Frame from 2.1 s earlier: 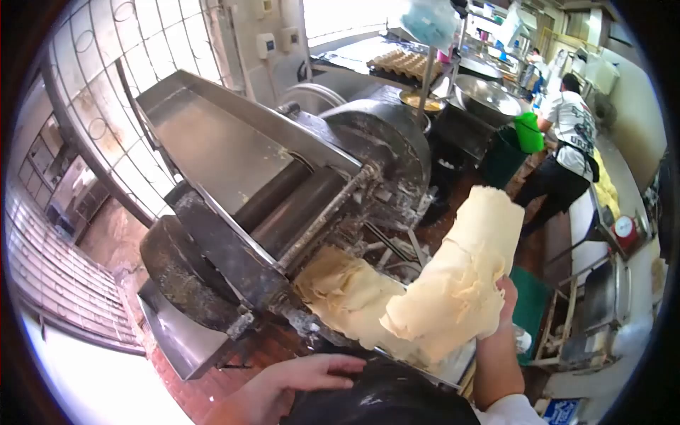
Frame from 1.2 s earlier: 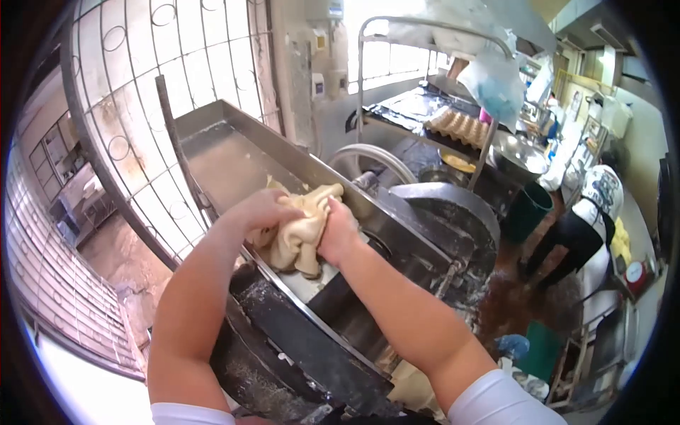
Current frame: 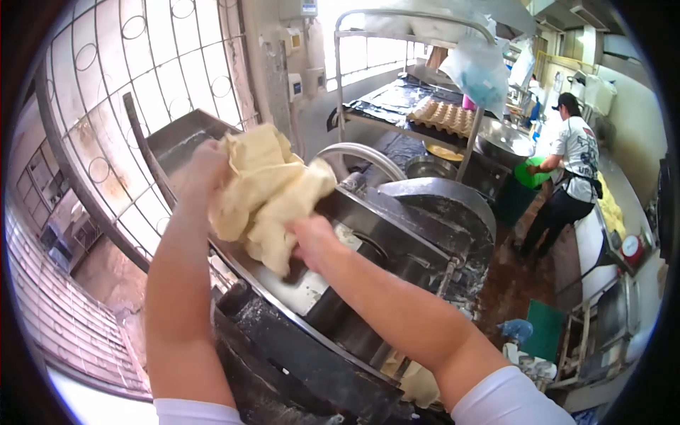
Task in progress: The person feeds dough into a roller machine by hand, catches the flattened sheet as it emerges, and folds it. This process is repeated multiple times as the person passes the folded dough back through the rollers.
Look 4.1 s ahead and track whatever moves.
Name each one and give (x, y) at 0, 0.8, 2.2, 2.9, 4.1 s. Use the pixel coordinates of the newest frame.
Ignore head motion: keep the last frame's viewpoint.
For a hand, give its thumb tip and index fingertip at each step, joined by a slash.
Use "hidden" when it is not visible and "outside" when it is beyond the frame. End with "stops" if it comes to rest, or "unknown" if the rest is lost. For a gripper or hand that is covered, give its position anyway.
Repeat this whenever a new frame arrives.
pale dough sheet (smaller batch): (266, 197) (283, 206) (327, 258) (354, 276) (412, 342)
left hand: (226, 144)/(230, 147) (278, 241)/(277, 226) (301, 246)/(299, 233) (333, 254)/(330, 245) outside
right hand: (284, 221)/(282, 213) (294, 239)/(293, 251) (381, 254)/(379, 246) (404, 335)/(392, 340) (413, 334)/(406, 334)

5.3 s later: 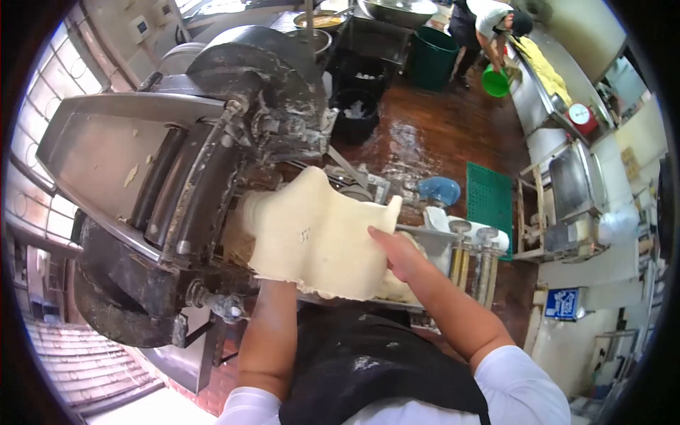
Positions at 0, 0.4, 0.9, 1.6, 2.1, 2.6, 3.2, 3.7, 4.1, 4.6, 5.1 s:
pale dough sheet (smaller batch): (319, 239) (415, 254) (434, 276) (439, 265) stops
pale dough sheet (larger batch): (287, 252) (287, 252) (287, 252) (299, 246) (294, 241) (295, 242) (300, 235) (333, 246) (352, 252) (378, 258) (395, 256)
left hand: (304, 222)/(294, 205) (431, 278)/(439, 253) (329, 257)/(296, 221) (300, 244)/(269, 225) (279, 237)/(275, 230) (288, 235)/(275, 232) (288, 237)/(293, 232) (314, 248)/(325, 240) (306, 239)/(289, 238) (356, 260)/(350, 251) (400, 266)/(399, 261)
right hand: (370, 228)/(365, 231) (442, 240)/(417, 236) (442, 262)/(451, 253) (371, 252)/(375, 259) (292, 241)/(297, 244) (299, 238)/(305, 245) (297, 230)/(302, 233) (338, 242)/(341, 234) (363, 250)/(363, 243) (393, 264)/(393, 249) (414, 255)/(407, 251)

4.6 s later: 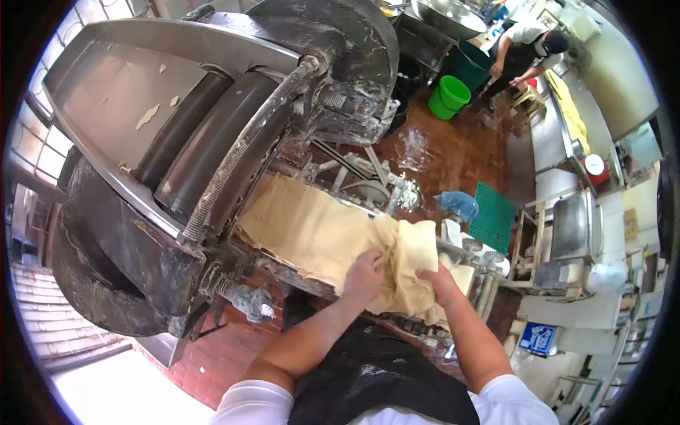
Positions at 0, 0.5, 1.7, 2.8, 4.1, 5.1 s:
pale dough sheet (larger batch): (404, 263) (422, 265) (426, 254) (426, 254) (412, 257) (425, 261)
left hand: (381, 262)/(376, 251) (428, 275)/(426, 271) (345, 267)/(349, 272) (354, 271)/(359, 274) (348, 242)/(355, 254) (313, 212)/(318, 214)
right hand: (417, 272)/(416, 256) (440, 267)/(429, 261) (370, 230)/(375, 221) (360, 224)/(365, 224) (347, 270)/(359, 252) (387, 262)/(392, 252)

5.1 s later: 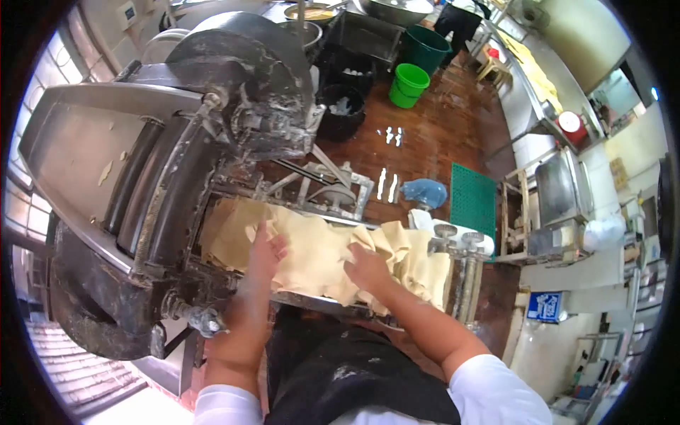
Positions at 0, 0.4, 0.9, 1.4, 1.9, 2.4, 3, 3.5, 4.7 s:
pale dough sheet (larger batch): (391, 257) (388, 266) (388, 266) (417, 256) (390, 215) hidden (64, 151) (76, 154) (104, 160)
left hand: (267, 228)/(274, 229) (370, 285)/(353, 262) (384, 266)/(360, 247) (408, 258)/(392, 243) (392, 211)/(379, 173) unknown
right hand: (345, 265)/(350, 254) (415, 255)/(429, 248) (403, 269)/(409, 260) (447, 266)/(437, 248) (448, 226)/(404, 195) unknown

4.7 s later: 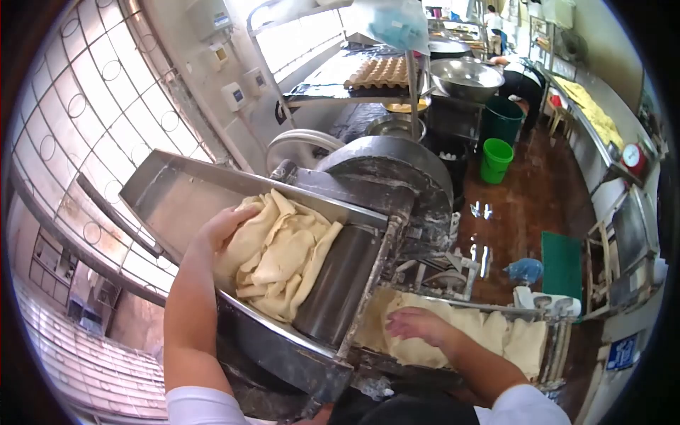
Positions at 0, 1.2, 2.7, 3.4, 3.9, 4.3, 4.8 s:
pale dough sheet (larger batch): (278, 255) (293, 261) (458, 327) (476, 328) (476, 330) (493, 324) (377, 246)
left hand: (258, 209)/(258, 211) (289, 218)/(278, 219) (374, 321)/(373, 318) (391, 307)/(390, 303) (445, 309)/(442, 303) (483, 319)/(477, 305) (311, 51)/(334, 46)
right hand: (399, 314)/(391, 315) (382, 303)/(378, 300) (547, 338)/(541, 311) (576, 326)/(568, 304) (563, 326)/(554, 308) (570, 319)/(559, 302) (522, 318)/(511, 302)

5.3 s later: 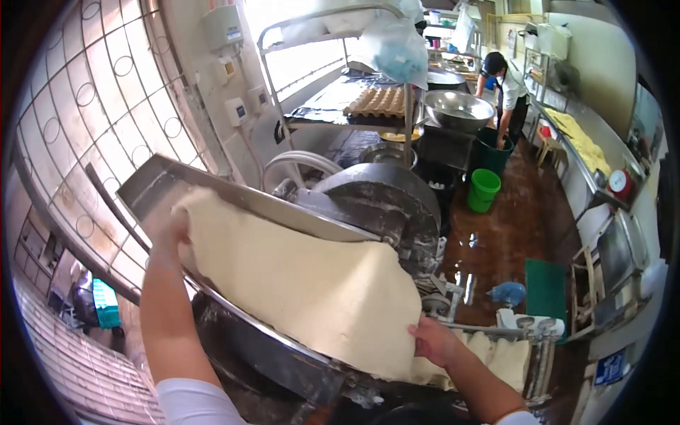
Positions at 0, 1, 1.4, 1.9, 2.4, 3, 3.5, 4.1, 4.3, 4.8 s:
pale dough sheet (smaller batch): (511, 361) (511, 361) (515, 360) (511, 362) (515, 338) (538, 330) (393, 332) (275, 271) (281, 272) (307, 272)
left hand: (197, 203)/(195, 196) (170, 183)/(162, 186) (241, 230)/(207, 191) (491, 385)/(488, 372) (507, 349)/(499, 345) (536, 328)/(532, 308) (230, 200)/(235, 131) (181, 206)/(178, 196) (182, 205)/(174, 196) (387, 324)/(368, 281)
right hand: (412, 322)/(402, 315) (454, 333)/(449, 330) (519, 350)/(523, 347) (512, 362)/(512, 361) (515, 351)/(514, 335) (555, 307)/(531, 300) (527, 300)/(498, 277) (338, 328)/(339, 314) (343, 325)/(340, 315) (418, 297)/(414, 299)

